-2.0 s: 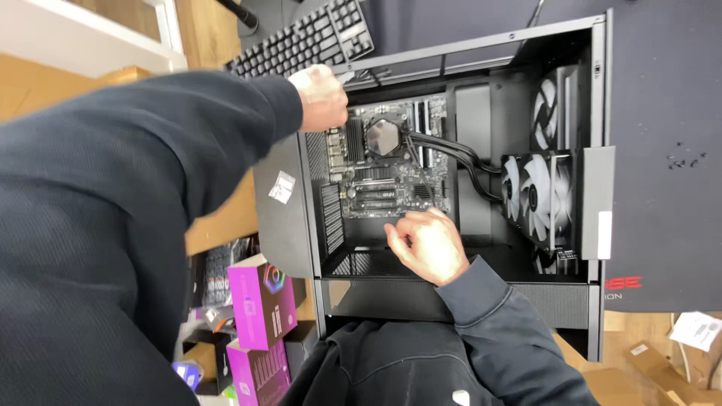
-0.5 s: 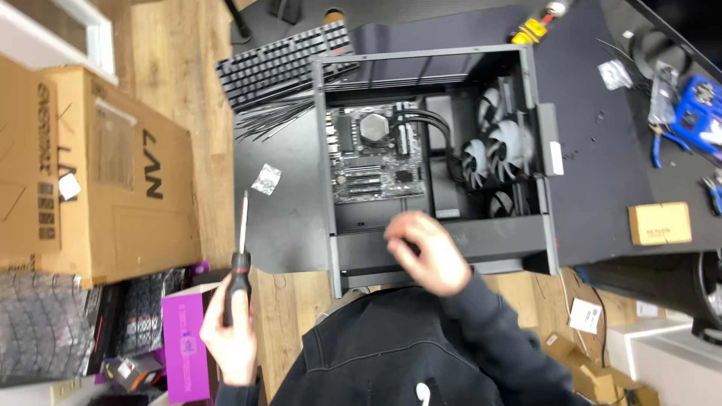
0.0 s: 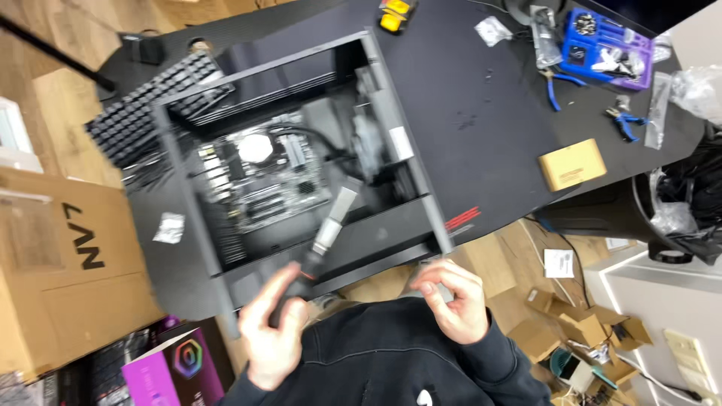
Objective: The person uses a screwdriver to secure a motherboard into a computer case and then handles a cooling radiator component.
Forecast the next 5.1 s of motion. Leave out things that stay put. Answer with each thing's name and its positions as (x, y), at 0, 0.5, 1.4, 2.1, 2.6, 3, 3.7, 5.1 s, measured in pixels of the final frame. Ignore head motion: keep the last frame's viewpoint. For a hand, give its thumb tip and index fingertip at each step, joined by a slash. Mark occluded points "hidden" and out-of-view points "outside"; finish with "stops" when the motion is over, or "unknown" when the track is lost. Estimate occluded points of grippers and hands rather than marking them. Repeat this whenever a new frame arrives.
black and orange screwdriver: (319, 246) (494, 172) (438, 177) stops
bunch of small black screws: (465, 122) (465, 122) (465, 122) (491, 85) (494, 71) (496, 60) stops
black cooling radiator with two fans: (378, 138) (378, 138) (378, 138) (378, 138) (378, 138) (378, 138) (378, 138) (197, 224)
left hand: (297, 301)/(295, 270) (501, 190)/(490, 183) (479, 132)/(442, 119) (502, 80)/(465, 63) (511, 47)/(475, 35) (519, 55)/(477, 51) (415, 295)/(417, 290) (230, 242)/(175, 258)
right hand: (422, 282)/(414, 287) (599, 194)/(587, 207) (603, 192)/(600, 200) (620, 224)/(612, 236) (622, 236)/(615, 246) (625, 225)/(615, 235) (480, 182)/(474, 189) (251, 157)/(293, 151)

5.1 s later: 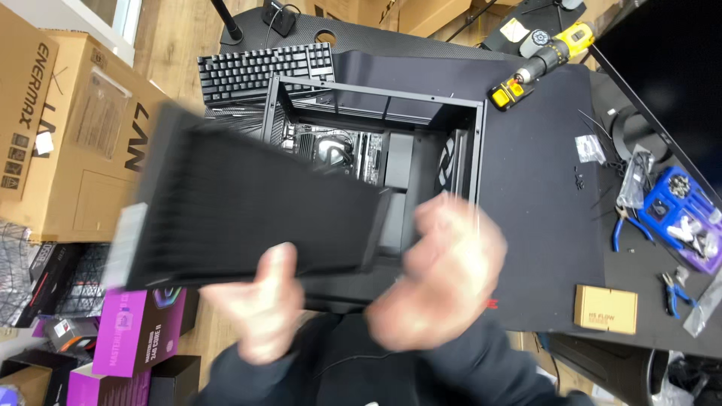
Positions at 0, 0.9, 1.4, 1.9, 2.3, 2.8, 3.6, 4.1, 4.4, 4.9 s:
black cooling radiator with two fans: (254, 203) hidden hidden hidden outside outside (332, 352) (334, 343) (332, 345) outside
black computer case: (378, 180) (348, 202) (346, 144) (342, 163) (342, 194) (348, 220) stops
right hand: (364, 223)/(405, 242) (357, 121)/(377, 118) (346, 134)/(374, 123) (340, 213)/(359, 196) (345, 261)/(355, 244) (330, 290)/(342, 270) (351, 259)/(351, 263) (348, 253)/(344, 249) (369, 259)/(362, 260) outside/(361, 344)

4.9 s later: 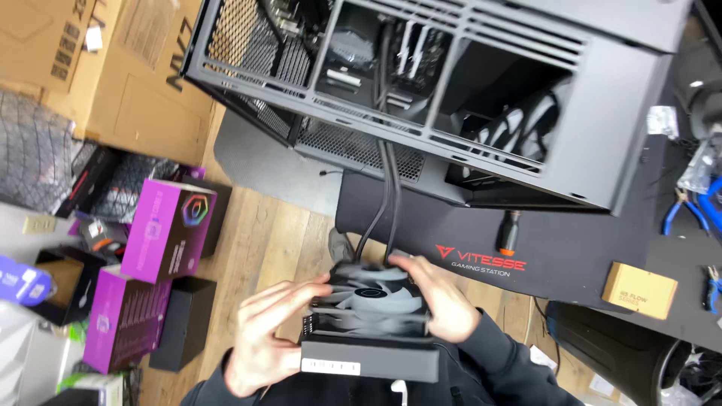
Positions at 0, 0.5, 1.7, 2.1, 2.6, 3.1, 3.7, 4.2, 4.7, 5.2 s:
black cooling radiator with two fans: (370, 321) (458, 128) (461, 67) (456, 95) (457, 107) (450, 98) (444, 126) (473, 116) (574, 46) (578, 84)
black computer case: (423, 90) (423, 90) (423, 90) (423, 90) (423, 90) (407, 57) (414, 71) (423, 86) (443, 127) (488, 116)
left hand: (336, 351)/(328, 290) outside outside/(354, 21) outside/(366, 33) outside/(358, 45) outside outside outside (349, 124)/(352, 130) (465, 232)/(450, 221)
right hand: (392, 323)/(393, 261) (519, 250)/(537, 247) (535, 146)/(600, 184) (505, 189)/(528, 212) (537, 218)/(515, 184) (536, 247)/(510, 215) (513, 208)/(489, 193) (568, 153)/(577, 210) outside outside

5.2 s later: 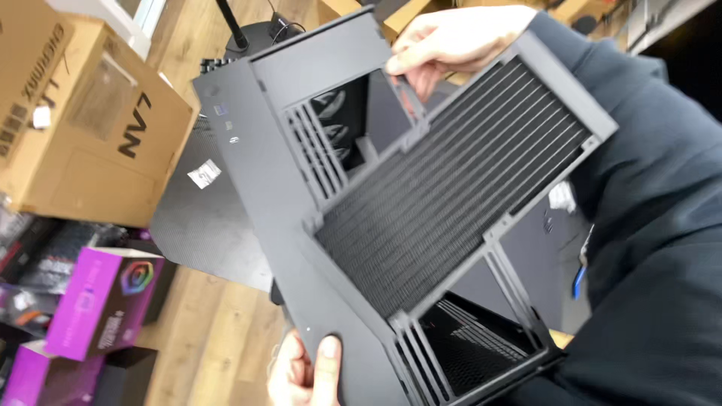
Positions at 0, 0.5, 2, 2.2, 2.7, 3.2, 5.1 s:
black cooling radiator with two fans: (451, 189) (414, 159) (433, 173) (419, 157) (379, 193) (404, 190) (412, 229)
black computer case: (372, 220) (349, 195) (357, 214) (357, 217) (357, 218) (355, 216) (362, 229)
left hand: (336, 338)/(329, 324) (375, 320)/(359, 299) (350, 310)/(344, 326) (351, 309)/(348, 320) (350, 310)/(336, 341) (351, 312)/(341, 339) (157, 326)/(148, 340)
right hand: (394, 71)/(403, 85) (326, 58)/(341, 71) (483, 93)/(435, 94) (466, 89)/(425, 98) (405, 124)/(380, 127) (428, 137)/(402, 112) (319, 345)/(320, 332)

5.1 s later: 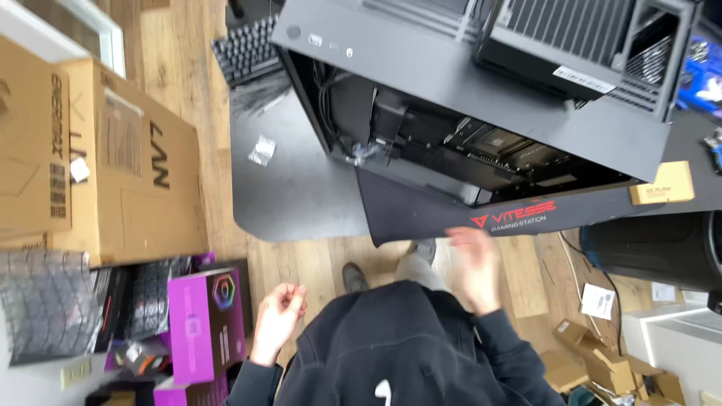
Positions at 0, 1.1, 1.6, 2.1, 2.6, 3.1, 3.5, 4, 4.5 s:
clear plastic cable bag: (368, 153) (335, 189) (338, 186) (341, 190) (346, 194) (343, 181) (349, 187) (350, 191) (374, 196)
bundle of black case cables: (329, 118) (332, 154) (332, 156) (334, 158) (340, 162) (337, 157) (342, 162) (341, 163) (351, 171)
left hand: (303, 287)/(301, 303) (345, 232)/(321, 201) (339, 207)/(334, 187) (338, 201)/(335, 204) (338, 212)/(339, 219) (344, 206)/(330, 210) (346, 199)/(347, 201) (344, 202)/(351, 206) (354, 214)/(358, 223)
right hand: (462, 240)/(454, 232) (338, 191)/(341, 192) (345, 190)/(347, 194) (346, 191)/(345, 198) (347, 196)/(347, 200) (353, 195)/(354, 199) (355, 196)/(357, 201) (355, 199)/(355, 205) (370, 212)/(374, 220)

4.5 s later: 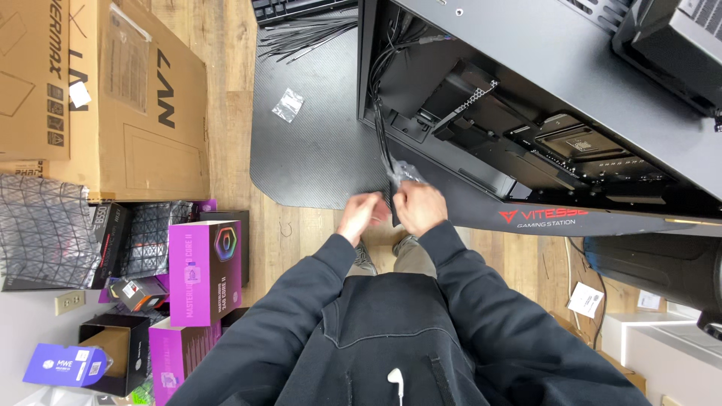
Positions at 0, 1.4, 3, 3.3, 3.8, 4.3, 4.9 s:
clear plastic cable bag: (404, 176) (396, 251) outside stops
bundle of black case cables: (384, 144) (383, 177) (383, 177) (383, 177) (383, 177) (383, 162) (398, 170)
left hand: (381, 193)/(384, 203) (392, 266)/(395, 272) (557, 253)/(560, 255) (510, 264)/(513, 264) (385, 214)/(386, 209) (405, 194)/(400, 184) (425, 248)/(420, 243)
right hand: (399, 193)/(401, 201) (428, 273)/(422, 272) (713, 293)/(704, 291) (533, 274)/(529, 272) (511, 262)/(507, 262) (494, 274)/(489, 272) (510, 263)/(504, 260)

